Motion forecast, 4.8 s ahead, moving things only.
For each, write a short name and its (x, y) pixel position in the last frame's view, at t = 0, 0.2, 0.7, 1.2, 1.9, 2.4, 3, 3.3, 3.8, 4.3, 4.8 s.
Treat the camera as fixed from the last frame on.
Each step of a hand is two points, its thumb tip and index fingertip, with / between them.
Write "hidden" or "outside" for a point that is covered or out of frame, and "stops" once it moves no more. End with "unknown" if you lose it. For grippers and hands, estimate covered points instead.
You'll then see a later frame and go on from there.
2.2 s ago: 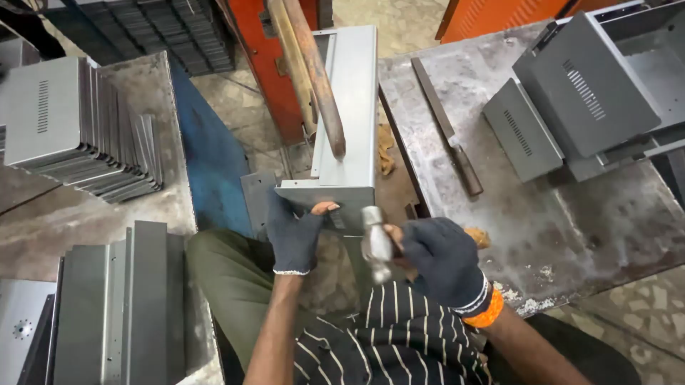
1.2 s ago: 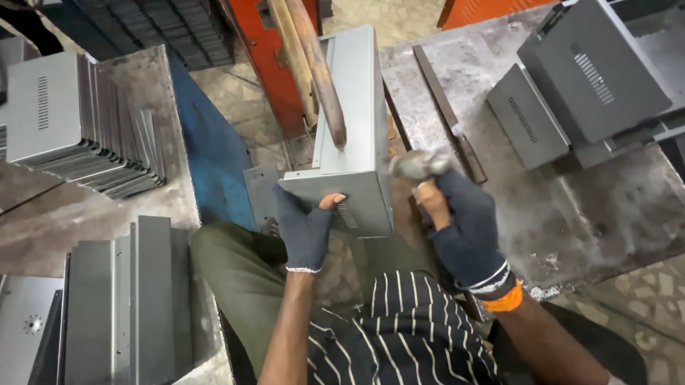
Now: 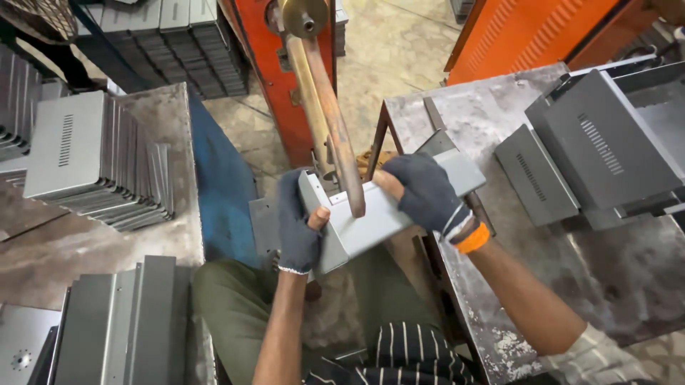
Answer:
gray metal enclosure with vented ends: (387, 203) (392, 194) (435, 168) (436, 171) (420, 140) (420, 155) (429, 241) (344, 271) (331, 262) (243, 201) (242, 194)
left hand: (329, 209)/(307, 173) (332, 211)/(309, 166) (352, 229)/(326, 168) (350, 228)/(329, 171) (337, 191)/(315, 145) (287, 186)/(321, 161) (254, 244)/(279, 216) (285, 276)/(276, 265) (294, 233)/(283, 265) (307, 175)/(289, 188) (310, 170)/(293, 179)
right hand: (381, 178)/(381, 170) (369, 155)/(393, 167) (392, 147)/(417, 162) (392, 150)/(419, 165) (374, 117)/(402, 131) (374, 132)/(401, 142) (403, 202)/(425, 213) (432, 216)/(415, 230) (448, 234)/(436, 221) (358, 230)/(357, 166) (356, 222)/(360, 172)

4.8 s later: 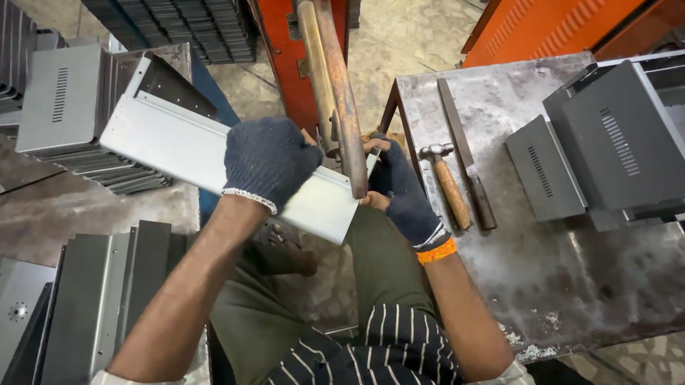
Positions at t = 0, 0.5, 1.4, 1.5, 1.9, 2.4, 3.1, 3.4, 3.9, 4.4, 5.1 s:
gray metal enclosure with vented ends: (238, 160) (236, 155) (238, 140) (241, 137) (242, 123) (237, 135) (260, 283) (281, 284) (299, 281) (327, 273) (350, 269)
ball-peen hammer with wooden handle: (447, 184) (447, 184) (447, 184) (447, 184) (447, 184) (447, 184) (447, 184) (448, 184) (465, 287) (466, 298) (465, 198)
left hand: (312, 141)/(294, 150) (311, 140)/(295, 150) (317, 123)/(304, 126) (320, 124)/(305, 127) (332, 120)/(311, 123) (331, 136)/(312, 135) (328, 210)/(310, 222) (329, 214)/(312, 231) (331, 213)/(320, 226) (319, 215)/(310, 235) (238, 270)/(246, 281)
right hand: (355, 201)/(365, 148) (364, 200)/(369, 151) (386, 138)/(362, 126) (381, 134)/(359, 122) (406, 134)/(372, 128) (403, 144)/(371, 149) (402, 244)/(396, 176) (431, 176)/(447, 161) (463, 272)/(454, 271) (446, 277)/(440, 254) (425, 224)/(428, 193)

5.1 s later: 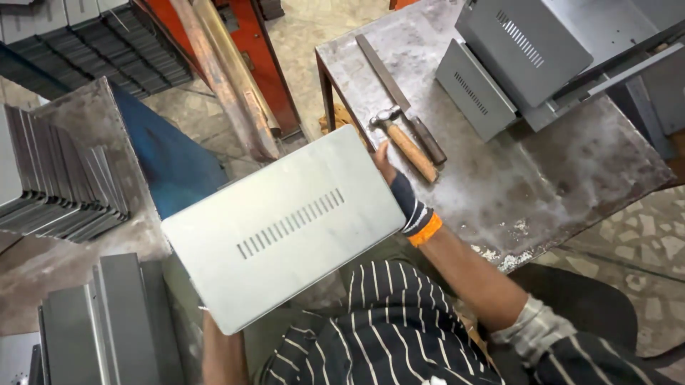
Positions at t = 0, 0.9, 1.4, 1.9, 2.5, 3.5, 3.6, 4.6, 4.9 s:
gray metal enclosure with vented ends: (287, 230) (323, 264) (410, 243) (550, 79) outside outside stops
long flat metal file: (399, 98) (399, 98) (399, 98) (399, 98) (399, 98) (317, 126) (287, 154) (312, 202) (280, 186)
left hand: (204, 269)/(218, 278) (237, 257)/(247, 289) (466, 223)/(441, 244) (577, 102)/(598, 72) (562, 81)/(598, 25) (214, 119)/(224, 106) (215, 97)/(236, 87) (251, 110)/(269, 106) (226, 105)/(253, 99)
right hand: (365, 177)/(362, 150) (418, 161)/(404, 165) (539, 144)/(510, 196) unknown

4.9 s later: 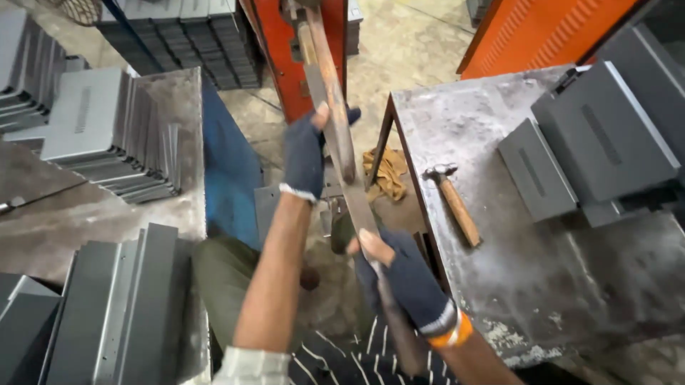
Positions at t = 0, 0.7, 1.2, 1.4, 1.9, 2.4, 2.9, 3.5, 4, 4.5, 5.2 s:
long flat metal file: (356, 203) (358, 233) (370, 189) (394, 199) (352, 250) (452, 166) (450, 141) (455, 145) stops
gray metal enclosure body with holes: (131, 308) (131, 308) (131, 308) (131, 308) (131, 308) (131, 308) (131, 308) (93, 320) outside (152, 162) (152, 137)
gray vented metal end panel: (84, 112) (84, 112) (84, 112) (84, 112) (84, 112) (84, 112) (84, 112) (84, 112) (84, 112) (90, 109) (54, 115)
left hand: (327, 114)/(348, 115) (332, 139)/(351, 140) (315, 103)/(326, 113) (322, 152)/(327, 148) (296, 204)/(302, 195) (421, 193)/(429, 193) (394, 198)/(398, 203) (174, 316)/(131, 315) (149, 340)/(141, 283) (56, 123)/(28, 122) (19, 149)/(35, 143)
right hand: (371, 244)/(359, 265) (370, 280)/(360, 299) (416, 275)/(408, 212) (473, 260)/(449, 221) (411, 299)/(399, 262) (473, 209)/(475, 198) (466, 171)/(474, 166) (243, 257)/(237, 246) (186, 290)/(140, 264) (253, 217)/(267, 174) (245, 200)/(276, 157)

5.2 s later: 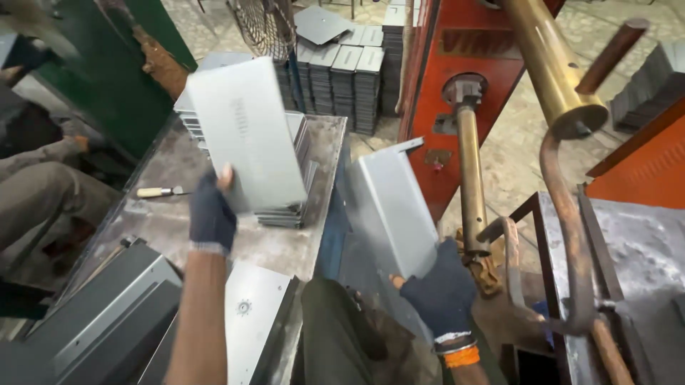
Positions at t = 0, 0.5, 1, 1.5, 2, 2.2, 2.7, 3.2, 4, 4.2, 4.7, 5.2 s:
gray metal enclosure body with holes: (394, 230) outside outside outside (638, 319) (633, 315) outside outside outside outside outside outside
gray vented metal end panel: (246, 137) (295, 271) (383, 272) (383, 267) (444, 294) (442, 294) (452, 283) (452, 237) (463, 233) (463, 234) (454, 248) (489, 338)
left hand: (227, 168)/(234, 163) (317, 294)/(345, 294) (418, 294)/(444, 290) (414, 298)/(432, 287) (448, 310)/(470, 318) (447, 300)/(467, 307) (511, 360)/(461, 284) (538, 352)/(476, 244) (544, 356)/(479, 237) (541, 357)/(478, 239) (535, 367)/(471, 260) (462, 297)/(472, 262)
right hand: (393, 276)/(436, 242) (468, 323)/(581, 264) outside (637, 377)/(607, 325) (589, 376)/(567, 351) outside/(569, 359) (605, 366)/(589, 341) (614, 305)/(593, 286) (625, 315)/(590, 294) (624, 317)/(594, 294) (608, 320)/(593, 298) (652, 334)/(620, 317)

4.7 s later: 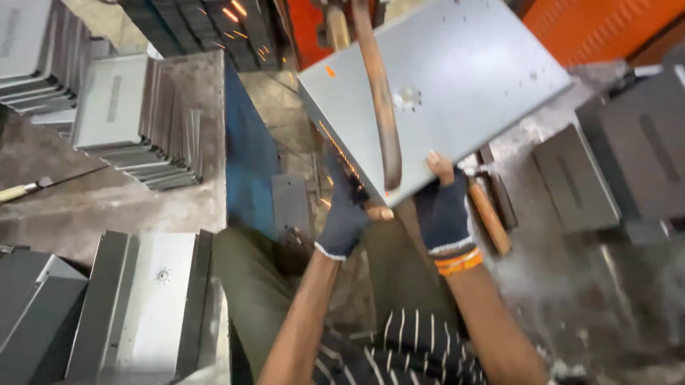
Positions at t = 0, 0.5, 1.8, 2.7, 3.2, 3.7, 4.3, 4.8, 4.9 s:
gray metal enclosure body with holes: (430, 94) (414, 125) (446, 107) (433, 91) (420, 86) (391, 91) (357, 94) (419, 104) (420, 136)
gray vented metal end panel: (337, 148) (387, 218) (429, 215) (423, 199) (421, 191) (381, 195) (336, 190) (394, 201) (391, 212)
left hand: (389, 220)/(336, 150) (309, 179)/(318, 147) (339, 187)/(353, 169) (386, 195)/(365, 167) (360, 192)/(325, 154) (324, 192)/(306, 160) (279, 176)/(267, 155) (340, 178)/(309, 156) (362, 185)/(327, 178)
right hand: (435, 162)/(429, 149) (479, 166)/(461, 162) (514, 160)/(487, 151) (512, 121)/(478, 115) (496, 120)/(464, 113) (469, 129)/(441, 119) (417, 134)/(396, 123) (429, 176)/(420, 165) (436, 183)/(432, 170)

